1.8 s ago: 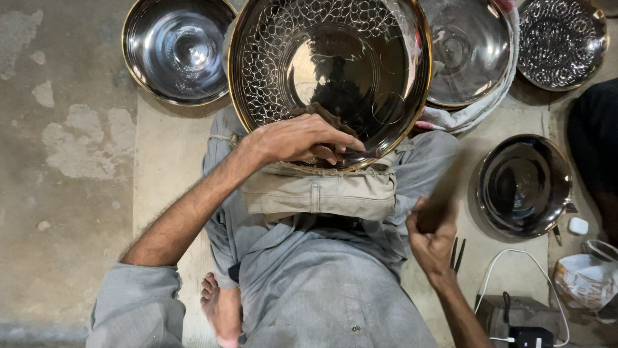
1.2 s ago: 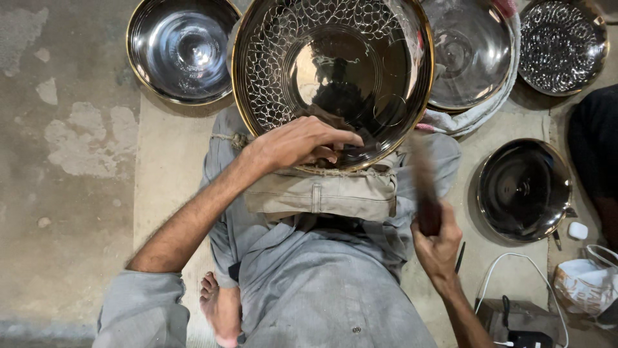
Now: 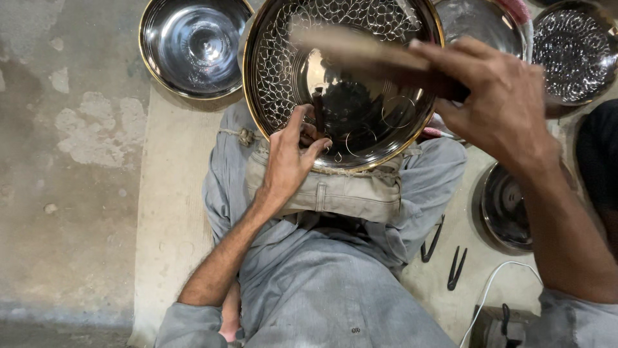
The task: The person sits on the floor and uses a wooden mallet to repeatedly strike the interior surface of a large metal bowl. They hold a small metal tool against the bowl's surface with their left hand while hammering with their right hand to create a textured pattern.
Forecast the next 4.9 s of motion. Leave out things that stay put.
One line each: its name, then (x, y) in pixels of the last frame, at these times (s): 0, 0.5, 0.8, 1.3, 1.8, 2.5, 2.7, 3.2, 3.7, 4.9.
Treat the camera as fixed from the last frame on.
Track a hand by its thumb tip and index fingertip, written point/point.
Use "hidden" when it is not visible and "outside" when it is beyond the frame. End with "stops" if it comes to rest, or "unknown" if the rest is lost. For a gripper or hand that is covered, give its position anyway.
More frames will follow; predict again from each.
wooden mallet stick: (406, 68) (409, 72) (429, 105) (418, 165) (440, 177) (437, 171) (426, 165) (432, 144) (436, 133) (421, 70)
small metal chisel: (319, 116) (329, 120) (348, 121) (363, 146) (365, 128) (365, 145) (367, 142) (364, 130) (321, 113) (319, 119)
left hand: (329, 141)/(315, 108) (334, 144)/(328, 108) (338, 146)/(346, 111) (341, 158)/(369, 135) (345, 147)/(365, 119) (341, 151)/(376, 135) (346, 150)/(374, 129) (345, 149)/(364, 118) (333, 135)/(319, 104) (333, 133)/(315, 103)
right hand: (432, 94)/(423, 45) (436, 118)/(436, 63) (448, 160)/(452, 108) (433, 205)/(443, 167) (439, 210)/(458, 171) (441, 200)/(461, 173) (438, 204)/(453, 171) (450, 186)/(460, 142) (443, 176)/(462, 128) (432, 94)/(410, 69)

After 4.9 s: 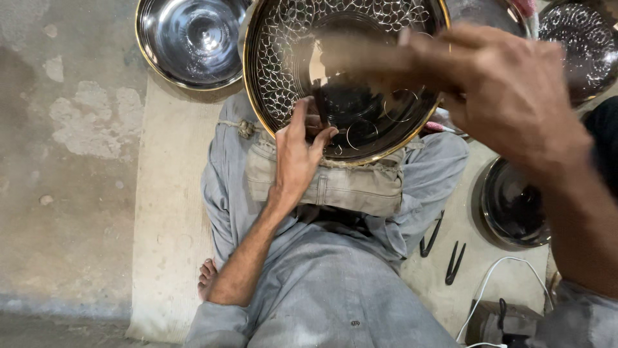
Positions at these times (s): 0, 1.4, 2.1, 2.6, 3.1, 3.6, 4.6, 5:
wooden mallet stick: (425, 63) (456, 166) (452, 187) (434, 185) (421, 171) (421, 109) (413, 75) (402, 44)
small metal chisel: (320, 112) (366, 141) (362, 148) (362, 147) (352, 125) (318, 109) (308, 117) (310, 116)
left hand: (334, 127)/(317, 96) (349, 145)/(379, 128) (345, 149)/(376, 134) (339, 148)/(370, 137) (320, 130)/(355, 115) (328, 133)/(314, 100) (328, 132)/(306, 100) (328, 132)/(307, 103)
right hand: (436, 87)/(414, 61) (439, 195)/(475, 158) (433, 205)/(468, 177) (432, 210)/(452, 182) (430, 210)/(444, 172) (449, 145)/(451, 105) (440, 93)/(411, 54) (431, 76)/(411, 17)

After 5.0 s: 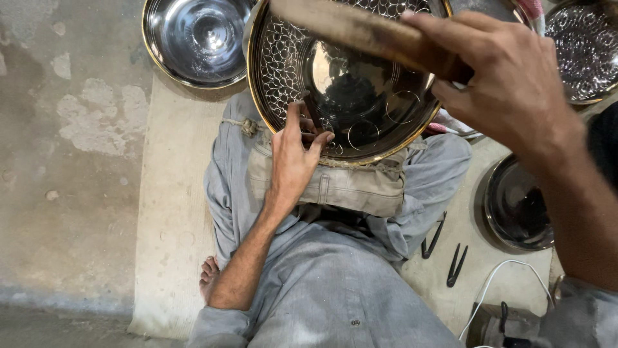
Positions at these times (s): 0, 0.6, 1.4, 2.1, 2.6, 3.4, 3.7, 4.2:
wooden mallet stick: (406, 44) (416, 77) (439, 122) (430, 180) (434, 171) (458, 196) (450, 174) (424, 175)
small metal chisel: (313, 116) (319, 111) (361, 122) (359, 128) (369, 144) (365, 146) (368, 141) (369, 133)
left hand: (330, 132)/(310, 103) (331, 130)/(316, 99) (349, 144)/(363, 109) (348, 139)/(372, 119) (350, 153)/(383, 135) (346, 151)/(375, 136) (348, 149)/(377, 129) (348, 148)/(374, 125)
right hand: (434, 77)/(415, 18) (438, 86)/(405, 55) (453, 166)/(465, 118) (428, 213)/(449, 175) (414, 213)/(445, 186) (420, 218)/(436, 206) (427, 209)/(447, 192) (433, 221)/(446, 189)

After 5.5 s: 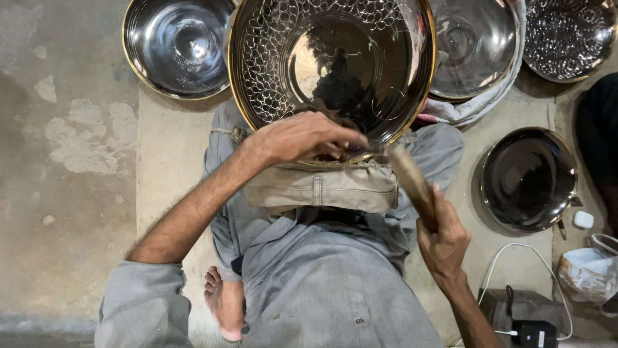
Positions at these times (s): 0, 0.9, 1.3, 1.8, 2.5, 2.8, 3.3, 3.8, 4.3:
wooden mallet stick: (415, 189) (423, 178) (421, 181) (413, 186) (421, 177) (419, 178) (435, 167) (432, 139) (448, 86)
small metal chisel: (365, 151) (362, 148) (362, 147) (362, 152) (360, 137) (359, 144) (342, 102) (350, 110) (351, 110)
left hand: (338, 151)/(368, 144) (340, 155)/(369, 139) (342, 154)/(369, 136) (337, 157)/(365, 143) (338, 151)/(365, 125) (334, 151)/(364, 135) (335, 129)/(340, 94) (340, 135)/(348, 98) (338, 136)/(348, 100)
right hand: (422, 216)/(437, 186) (425, 214)/(445, 180) (422, 216)/(442, 180) (417, 221)/(433, 186) (422, 217)/(439, 176) (426, 212)/(442, 178) (419, 216)/(453, 176) (426, 186)/(453, 147) (447, 144)/(467, 92)

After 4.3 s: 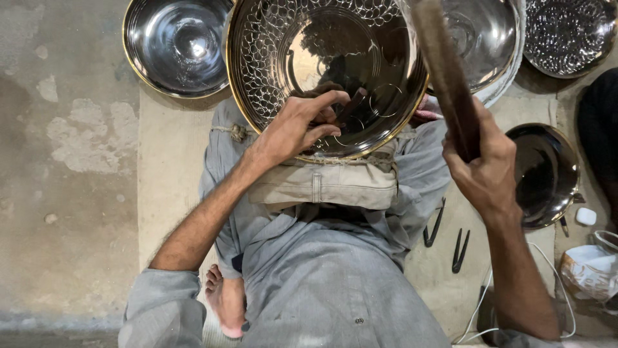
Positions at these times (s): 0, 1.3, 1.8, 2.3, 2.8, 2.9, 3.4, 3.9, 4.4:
wooden mallet stick: (448, 82) (424, 170) (462, 169) (465, 163) (416, 150) (440, 148) (450, 133) (447, 124) (432, 101)
small metal chisel: (351, 107) (362, 129) (363, 140) (362, 129) (362, 130) (363, 126) (354, 114) (352, 110) (325, 98)
left hand: (338, 133)/(347, 97) (341, 140)/(371, 121) (343, 142)/(371, 128) (339, 138)/(367, 117) (337, 140)/(366, 118) (339, 136)/(366, 115) (338, 133)/(355, 100) (336, 134)/(349, 99) (330, 123)/(320, 89)
right hand: (448, 140)/(467, 88) (424, 195)/(439, 171) (427, 184)/(444, 174) (420, 181)/(440, 170) (431, 181)/(438, 157) (433, 176)/(453, 153) (434, 165)/(452, 139) (431, 162)/(447, 132) (438, 152)/(456, 108)

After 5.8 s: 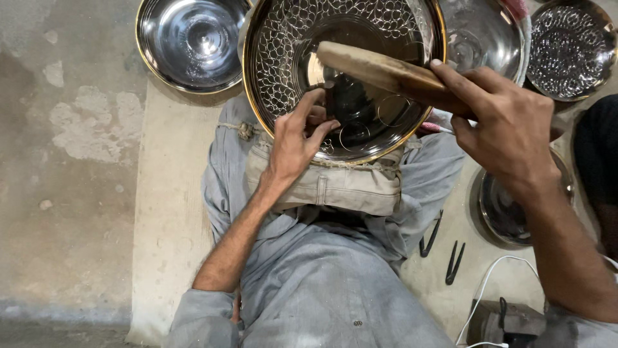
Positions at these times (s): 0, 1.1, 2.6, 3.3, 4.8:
wooden mallet stick: (415, 83) (401, 63) (428, 143) (408, 158) (403, 105)
small metal chisel: (329, 103) (331, 98) (364, 122) (366, 140) (350, 112)
left hand: (334, 121)/(327, 91) (335, 122)/(329, 89) (345, 136)/(371, 112) (341, 132)/(377, 128) (340, 132)/(349, 99)
right hand: (461, 113)/(442, 70) (446, 94)/(436, 48) (433, 186)/(448, 148) (424, 184)/(429, 165) (436, 145)/(435, 118)

